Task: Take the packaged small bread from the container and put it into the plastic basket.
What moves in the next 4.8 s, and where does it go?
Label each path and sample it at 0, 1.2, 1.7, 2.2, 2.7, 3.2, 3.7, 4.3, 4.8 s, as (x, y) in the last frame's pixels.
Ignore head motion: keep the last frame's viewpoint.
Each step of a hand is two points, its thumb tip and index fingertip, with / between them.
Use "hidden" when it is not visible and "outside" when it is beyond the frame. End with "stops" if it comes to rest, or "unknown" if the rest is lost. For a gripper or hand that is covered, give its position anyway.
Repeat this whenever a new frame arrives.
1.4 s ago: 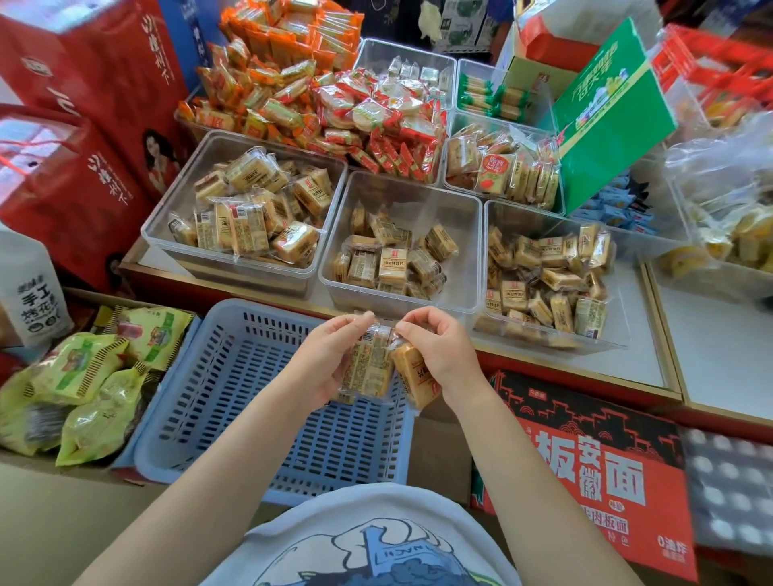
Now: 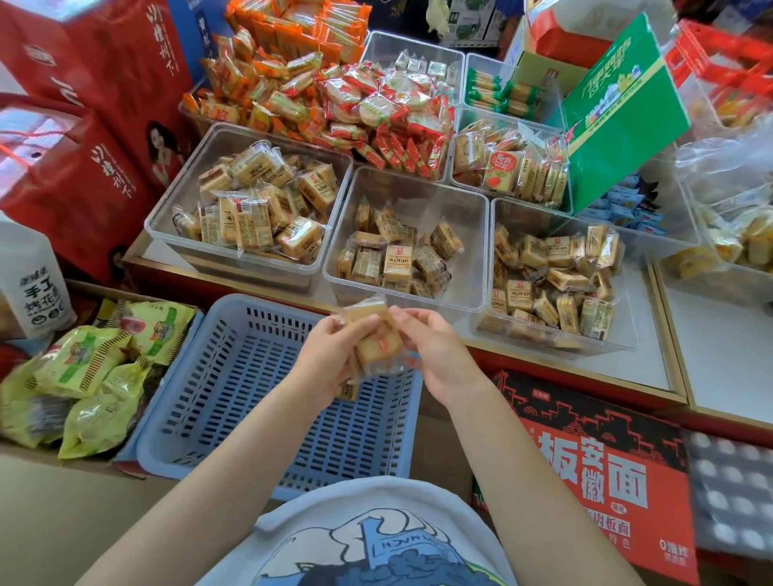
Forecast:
wrapped small bread: (372, 332) (372, 302) (394, 298) (388, 299) (382, 299) (381, 294) (402, 273) (446, 251) (414, 239)
wrapped small bread: (368, 362) (379, 342) (412, 330) (421, 322) (422, 313) (422, 305) (429, 304) (450, 273) (441, 254)
left hand: (381, 322)/(370, 322) (389, 310)/(370, 304) (415, 313)/(385, 304) (407, 300)/(417, 307) (404, 296)/(414, 309) (404, 294)/(412, 295) (432, 286)/(421, 283) (419, 241)/(405, 237) (415, 282)/(383, 269)
right hand: (389, 310)/(393, 315) (395, 326)/(390, 328) (416, 330)/(422, 335) (442, 319)/(455, 310) (449, 309)/(446, 312) (434, 324)/(433, 331) (462, 292)/(459, 298) (456, 233)/(454, 248) (421, 241)/(434, 229)

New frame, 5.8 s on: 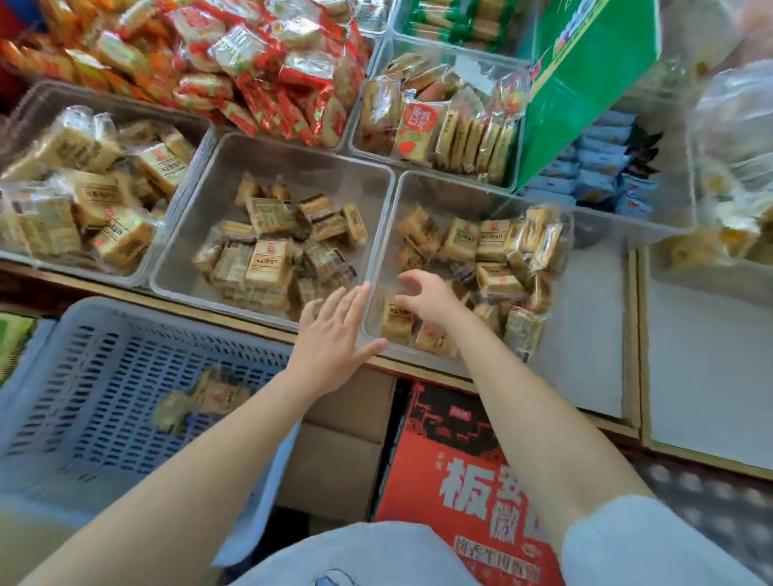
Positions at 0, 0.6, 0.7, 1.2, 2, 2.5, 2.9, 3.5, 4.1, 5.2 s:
wrapped small bread: hidden hidden hidden hidden (417, 294) (354, 342) (227, 443) (180, 478) (184, 486) (171, 504)
wrapped small bread: (397, 318) (397, 318) (397, 318) (397, 318) (399, 304) (283, 371) (132, 442) (56, 491) (60, 509) (69, 501)
left hand: (385, 336)/(364, 283) (387, 336)/(365, 282) (388, 335)/(365, 281) (389, 338)/(365, 279) (392, 336)/(367, 278) (279, 363)/(283, 362) (141, 406)/(162, 392) (91, 425)/(83, 441) (53, 443)/(78, 452) (95, 491)/(107, 460)
right hand: (395, 299)/(399, 277) (370, 321)/(398, 297) (372, 327)/(396, 294) (376, 329)/(397, 295) (412, 256)/(416, 280) (360, 311)/(344, 328) (195, 402)/(185, 411) (112, 436)/(127, 446) (105, 442)/(118, 451) (88, 467)/(92, 473)

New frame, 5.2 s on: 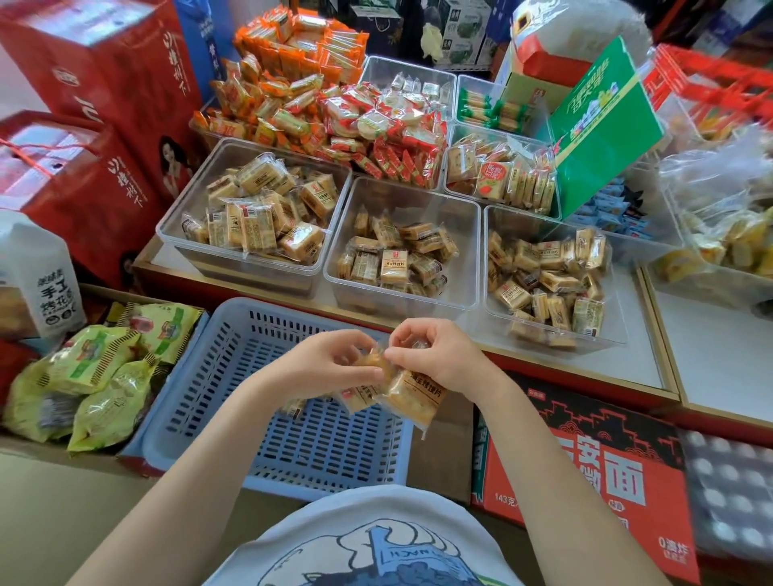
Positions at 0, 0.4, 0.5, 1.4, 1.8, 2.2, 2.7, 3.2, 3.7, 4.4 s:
wrapped small bread: (413, 396) (411, 383) (411, 379) (412, 331) (385, 331) (398, 350) (384, 316) (369, 308) (386, 297) (430, 269)
wrapped small bread: (364, 381) (355, 361) (357, 358) (365, 339) (354, 338) (359, 348) (376, 351) (374, 343) (378, 324) (399, 255)
left hand: (380, 374)/(379, 357) (367, 325)/(367, 324) (369, 323)/(370, 322) (373, 310)/(369, 316) (366, 305)/(357, 305) (373, 313)/(366, 315) (398, 317)/(380, 321) (384, 300)/(371, 315) (391, 298)/(378, 286) (399, 248)/(388, 241)
right hand: (385, 351)/(390, 354) (390, 334)/(391, 333) (392, 330)/(395, 331) (429, 292)/(423, 308) (399, 329)/(403, 314) (396, 310)/(392, 317) (410, 297)/(406, 299) (395, 325)/(390, 328) (417, 293)/(421, 295) (436, 259)/(441, 259)

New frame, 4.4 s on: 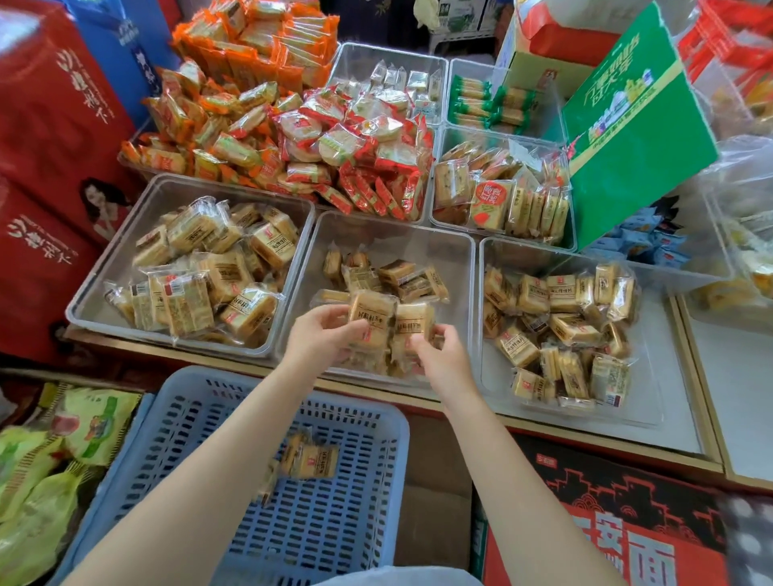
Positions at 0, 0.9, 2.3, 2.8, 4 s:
wrapped small bread: (412, 330) (407, 347) stops
wrapped small bread: (517, 346) (517, 346) (537, 378) (519, 382) (550, 386)
wrapped small bread: (528, 384) (528, 384) (528, 384) (537, 397) (511, 413)
left hand: (365, 325)/(354, 310) (505, 375)/(483, 328) (537, 369)/(483, 323) (549, 392)/(489, 336) (530, 401)/(516, 395)
right hand: (414, 332)/(422, 325) (555, 354)/(553, 351) (534, 371)/(537, 374) (518, 388)/(521, 371) (553, 377)/(525, 389)

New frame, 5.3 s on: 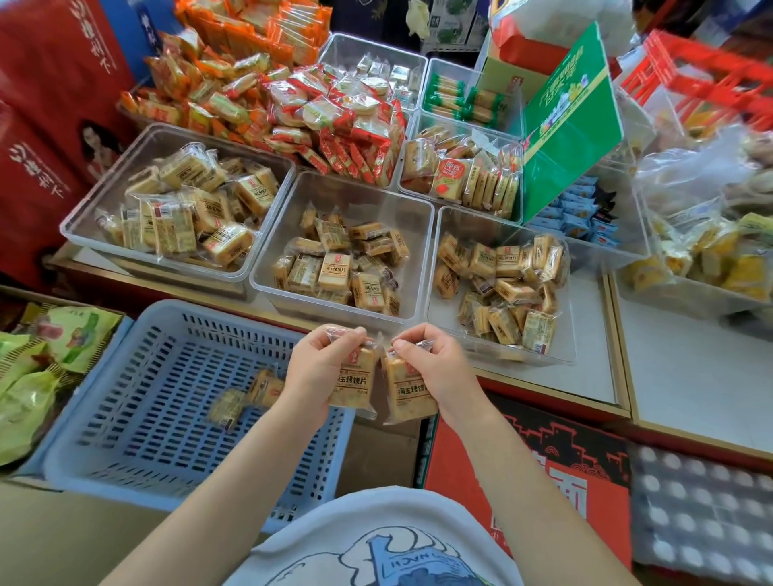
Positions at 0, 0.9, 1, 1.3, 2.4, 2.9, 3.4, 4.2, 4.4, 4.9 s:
wrapped small bread: (409, 384) (394, 377) (393, 378) (397, 376) (349, 341) (345, 334) (346, 335) (344, 331) (347, 326) (344, 317)
wrapped small bread: (353, 376) (360, 380) (360, 379) (360, 379) (358, 377) (364, 371) (369, 371) (382, 346) (384, 339) (382, 329)
left hand: (364, 330)/(363, 341) (399, 358)/(369, 328) (392, 360)/(367, 328) (392, 357)/(379, 336) (353, 335)/(363, 339) (352, 326)/(368, 331) (356, 332)/(366, 330) (354, 325)/(366, 330) (359, 323)/(368, 322) (357, 317)/(363, 311)
right hand: (395, 341)/(393, 347) (394, 333)/(390, 341) (395, 338)/(392, 344) (401, 330)/(399, 337) (374, 324)/(376, 333) (378, 337)/(383, 334) (385, 342)/(383, 329) (406, 339)/(408, 325) (397, 337)/(410, 329) (389, 352)/(393, 351)

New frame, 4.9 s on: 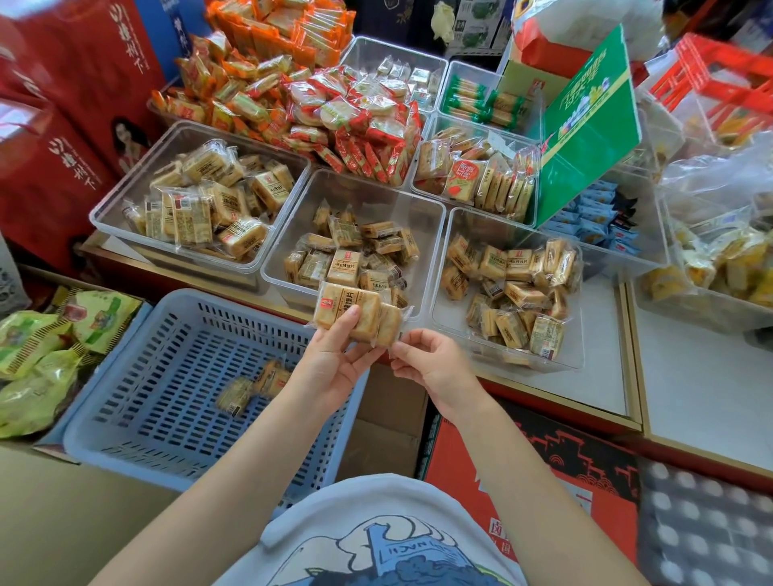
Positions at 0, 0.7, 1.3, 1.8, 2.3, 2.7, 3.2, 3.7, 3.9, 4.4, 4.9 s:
wrapped small bread: (347, 311) (347, 292) (353, 227) (321, 224) stops
wrapped small bread: (385, 325) (370, 319) (371, 234) (334, 214) (341, 214) stops
wrapped small bread: (464, 255) (464, 255) (464, 255) (464, 255) (464, 255) (464, 255) (459, 251) (444, 257) (418, 257) (406, 256) (407, 255)
left hand: (357, 310)/(366, 305) (365, 296)/(353, 290) (319, 276)/(286, 248) (316, 281)/(283, 253) (374, 281)/(355, 262) (452, 283)/(435, 251) (452, 280)/(438, 251) (448, 259)/(447, 267) (415, 255)/(414, 258) (404, 255)/(396, 258) (403, 254)/(395, 257)
right hand: (389, 346)/(393, 346) (378, 277)/(378, 286) (346, 230)/(370, 226) (320, 223)/(327, 203) (429, 248)/(420, 261) (473, 259)/(482, 256) (452, 254)/(466, 255) (450, 268)/(453, 265) (460, 277)/(464, 286) (449, 279)/(460, 286) (447, 281)/(467, 287)

